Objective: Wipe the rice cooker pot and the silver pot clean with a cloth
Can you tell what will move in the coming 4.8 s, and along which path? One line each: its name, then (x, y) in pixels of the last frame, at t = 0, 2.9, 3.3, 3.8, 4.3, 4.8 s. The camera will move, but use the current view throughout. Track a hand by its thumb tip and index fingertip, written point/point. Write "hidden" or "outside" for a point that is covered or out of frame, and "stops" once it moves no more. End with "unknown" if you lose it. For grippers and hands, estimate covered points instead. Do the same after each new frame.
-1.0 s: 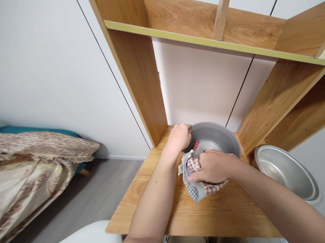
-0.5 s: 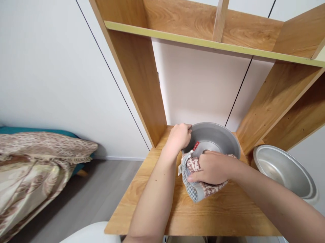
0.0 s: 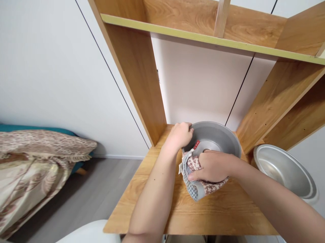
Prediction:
left hand: (190, 129)/(192, 132) (187, 130)/(190, 133) (187, 130)/(189, 132) (183, 136)/(184, 141) (187, 134)/(186, 140) (187, 134)/(187, 140)
right hand: (184, 179)/(201, 181) (193, 177)/(200, 178) (195, 173)/(197, 175) (194, 176)/(197, 176) (197, 177)/(202, 177) (199, 178)/(203, 176)

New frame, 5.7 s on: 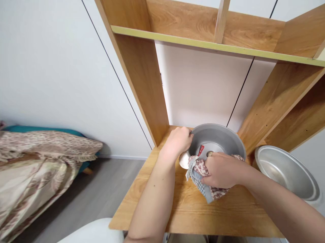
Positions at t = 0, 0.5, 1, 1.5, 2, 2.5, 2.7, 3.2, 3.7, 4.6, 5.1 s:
right hand: (203, 180)/(210, 179) (204, 187)/(213, 184) (203, 179)/(208, 177) (204, 179)/(208, 178) (202, 184)/(211, 182) (202, 185)/(210, 182) (201, 190)/(214, 186) (202, 182)/(211, 181) (202, 180)/(210, 177) (198, 179)/(208, 180) unknown

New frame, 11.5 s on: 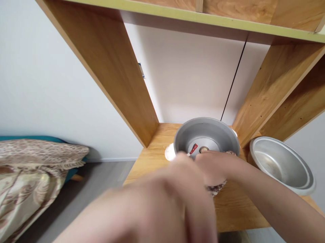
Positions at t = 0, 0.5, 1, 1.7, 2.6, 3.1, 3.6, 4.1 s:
patterned cloth: hidden (197, 181) (197, 182) (206, 180) (201, 177) (195, 178) (200, 178) (206, 180)

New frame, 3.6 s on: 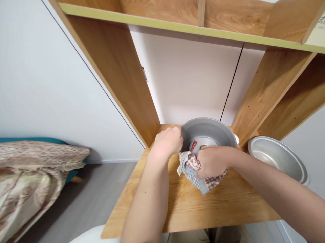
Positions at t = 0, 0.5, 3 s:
patterned cloth: (201, 175) (207, 176) (193, 175)
right hand: (198, 178)/(206, 175) (201, 177)/(212, 174) (188, 174)/(187, 173)

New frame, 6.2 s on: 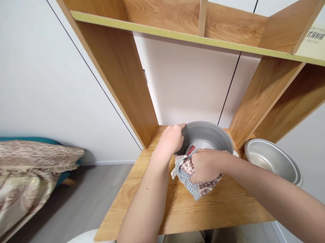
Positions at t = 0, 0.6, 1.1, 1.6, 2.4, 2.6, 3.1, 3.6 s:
patterned cloth: (194, 180) (197, 182) (197, 182) (199, 183) (205, 181) (206, 180) (197, 181) (188, 174)
left hand: (175, 133)/(184, 126) (176, 133)/(184, 126) (176, 134)/(185, 125) (176, 134)/(184, 125) (176, 133)/(184, 125) (177, 132)/(185, 126) (182, 129)/(185, 122) (175, 132)/(187, 120)
right hand: (192, 182)/(197, 176) (192, 187)/(202, 181) (191, 186)/(202, 180) (193, 187)/(205, 181) (200, 187)/(208, 180) (200, 184)/(209, 178) (192, 182)/(199, 182) (184, 172)/(186, 173)

